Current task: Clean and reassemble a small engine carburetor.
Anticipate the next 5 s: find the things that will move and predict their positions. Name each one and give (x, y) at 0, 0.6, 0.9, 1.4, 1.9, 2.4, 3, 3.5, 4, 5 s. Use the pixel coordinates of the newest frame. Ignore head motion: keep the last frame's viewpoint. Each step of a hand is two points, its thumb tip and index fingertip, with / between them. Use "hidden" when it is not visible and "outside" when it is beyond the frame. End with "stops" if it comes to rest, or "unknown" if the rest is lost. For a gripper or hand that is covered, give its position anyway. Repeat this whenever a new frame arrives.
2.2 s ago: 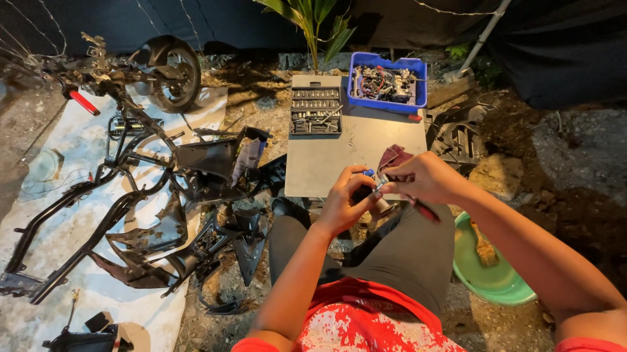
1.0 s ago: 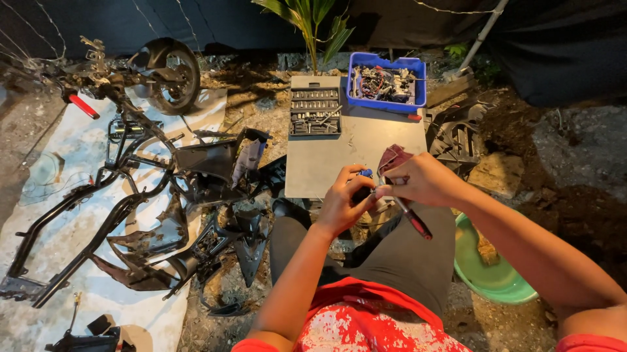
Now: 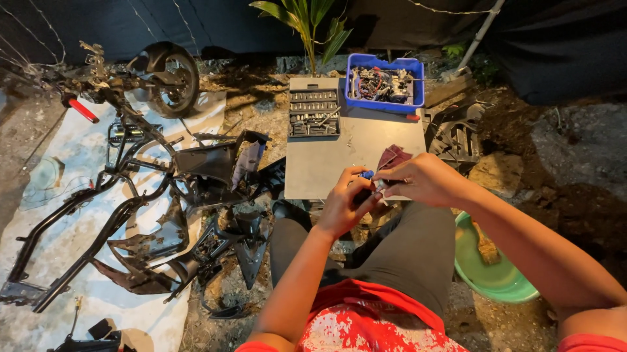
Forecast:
ratchet wrench with red and black handle: (397, 189) (395, 187) (408, 208) (403, 213) (394, 182) (393, 186) (399, 188) (403, 197) (415, 188) (415, 190)
left hand: (379, 198)/(372, 189) (378, 199)/(370, 189) (377, 198)/(370, 186) (379, 195)/(370, 185) (379, 196)/(370, 188) (377, 199)/(369, 188) (369, 191)/(366, 184) (371, 189)/(367, 182) (393, 208)/(377, 179) (387, 194)/(381, 187)
right hand: (389, 195)/(377, 175) (386, 196)/(371, 178) (375, 195)/(377, 188) (377, 193)/(392, 187) (387, 193)/(375, 174) (385, 196)/(368, 181) (387, 190)/(373, 164) (404, 204)/(395, 191) (419, 196)/(413, 184) (415, 196)/(410, 185)

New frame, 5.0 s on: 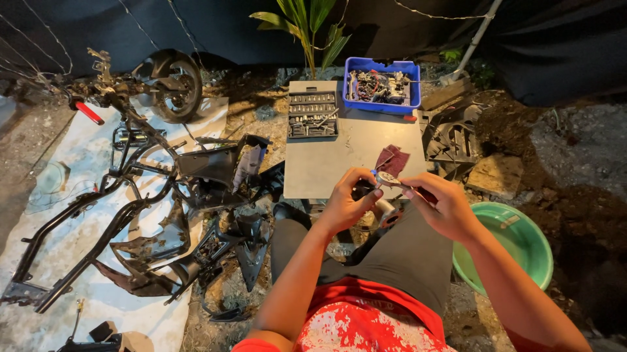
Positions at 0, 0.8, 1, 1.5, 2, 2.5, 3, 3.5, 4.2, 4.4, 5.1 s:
ratchet wrench with red and black handle: (408, 188) (398, 188) (399, 190) (402, 182) (397, 190) (403, 182) (407, 177) (401, 184) (402, 188) (405, 175) (405, 178)
left hand: (380, 192)/(374, 185) (372, 189)/(369, 187) (369, 185)/(368, 186) (371, 188)/(372, 189) (371, 187)/(367, 186) (375, 189)/(369, 184) (379, 193)/(377, 194) (371, 186)/(370, 185) (376, 190)/(372, 190) stops
right hand: (408, 193)/(402, 183) (400, 195)/(396, 183) (398, 195)/(393, 184) (399, 186)/(391, 176) (397, 197)/(391, 184) (402, 189)/(397, 180) (404, 183)/(391, 173) (401, 192)/(393, 178) (404, 194)/(394, 180) (403, 183)/(388, 172) (400, 186)/(393, 177)

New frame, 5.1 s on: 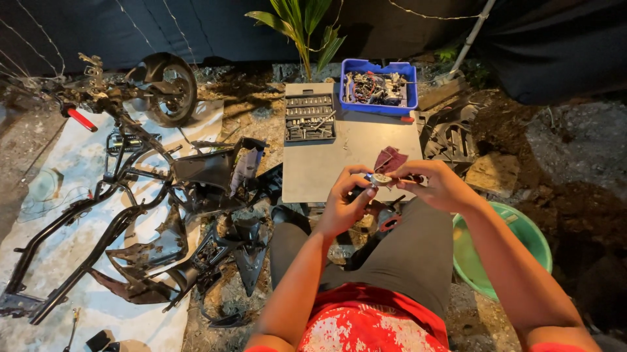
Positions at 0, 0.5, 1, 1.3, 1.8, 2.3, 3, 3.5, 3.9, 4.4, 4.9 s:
ratchet wrench with red and black handle: (404, 179) (400, 189) (395, 202) (401, 182) (402, 187) (396, 198) (399, 187) (400, 181) (400, 182) (403, 191) (397, 192)
left hand: (373, 191)/(372, 191) (373, 194)/(368, 194) (375, 192)/(370, 191) (373, 192)/(372, 195) (372, 194)/(370, 195) (372, 192)/(373, 190) (372, 188)/(371, 191) (372, 187)/(375, 189) (379, 220)/(376, 180) (383, 228)/(384, 182) (383, 214)/(370, 176)
right hand: (398, 187)/(391, 178) (402, 195)/(392, 183) (395, 212)/(395, 199) (400, 188)/(394, 178) (407, 197)/(396, 184) (398, 206)/(394, 193) (403, 193)/(395, 181) (384, 184)/(370, 173) (384, 188)/(372, 177) (394, 205)/(381, 187) (390, 204)/(381, 184)

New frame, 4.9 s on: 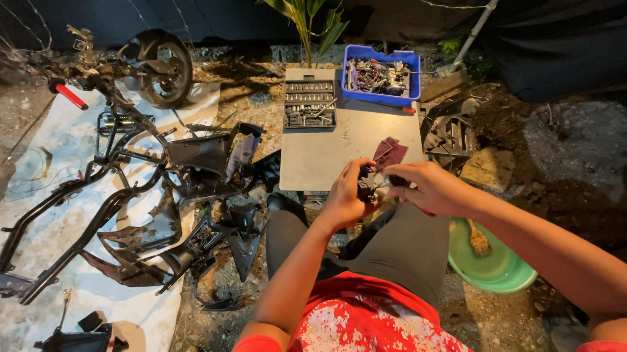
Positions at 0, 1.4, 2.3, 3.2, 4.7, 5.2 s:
ratchet wrench with red and black handle: (400, 182) (395, 185) (395, 187) (402, 206) (396, 191) (401, 199)
left hand: (385, 204)/(372, 164) (378, 193)/(375, 184) (382, 194)/(377, 182) (376, 192)/(377, 183) (379, 196)/(375, 184) (380, 195)/(378, 185)

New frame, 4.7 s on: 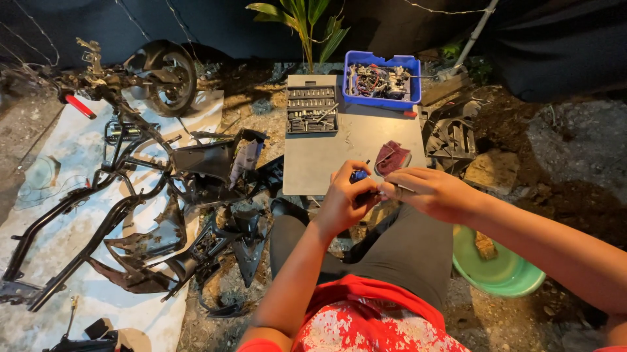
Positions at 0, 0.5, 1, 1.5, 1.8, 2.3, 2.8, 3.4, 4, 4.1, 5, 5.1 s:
ratchet wrench with red and black handle: (397, 196) (402, 203) (397, 218) (414, 213) (409, 218) (391, 221) (394, 217) (395, 215) (398, 216) (398, 217) (403, 210) (403, 210)
left hand: (380, 200)/(376, 189) (381, 200)/(379, 190) (378, 198)/(375, 182) (370, 196)/(353, 168) (372, 198)/(354, 168) (375, 204)/(368, 182) (364, 198)/(343, 160) (366, 199)/(353, 162) (367, 194)/(359, 163) (367, 195)/(361, 164) (372, 204)/(364, 166) (375, 203)/(363, 164)
right hand: (403, 198)/(377, 185) (397, 201)/(381, 177) (385, 190)/(379, 197) (418, 173)/(403, 177) (413, 175)/(407, 185) (387, 179)/(380, 190) (389, 180)/(398, 182) (389, 177)/(398, 178) (400, 171)/(397, 179) (401, 171)/(398, 180) (393, 182)/(397, 170) (396, 181)/(397, 167)

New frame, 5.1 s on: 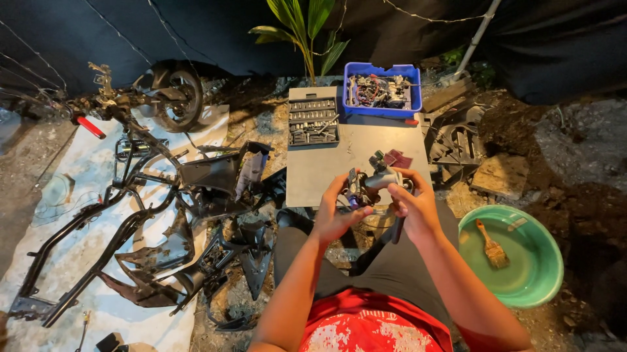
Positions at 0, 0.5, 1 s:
metal carburetor with intake pipe and blue connector: (369, 186) (370, 189) (347, 172)
ratchet wrench with red and black handle: (401, 215) (392, 221) (373, 212)
left hand: (371, 209)/(359, 171) (377, 209)/(357, 171) (351, 182)/(343, 167)
right hand: (392, 186)/(394, 172) (397, 186)/(392, 175) (382, 185)/(369, 181)

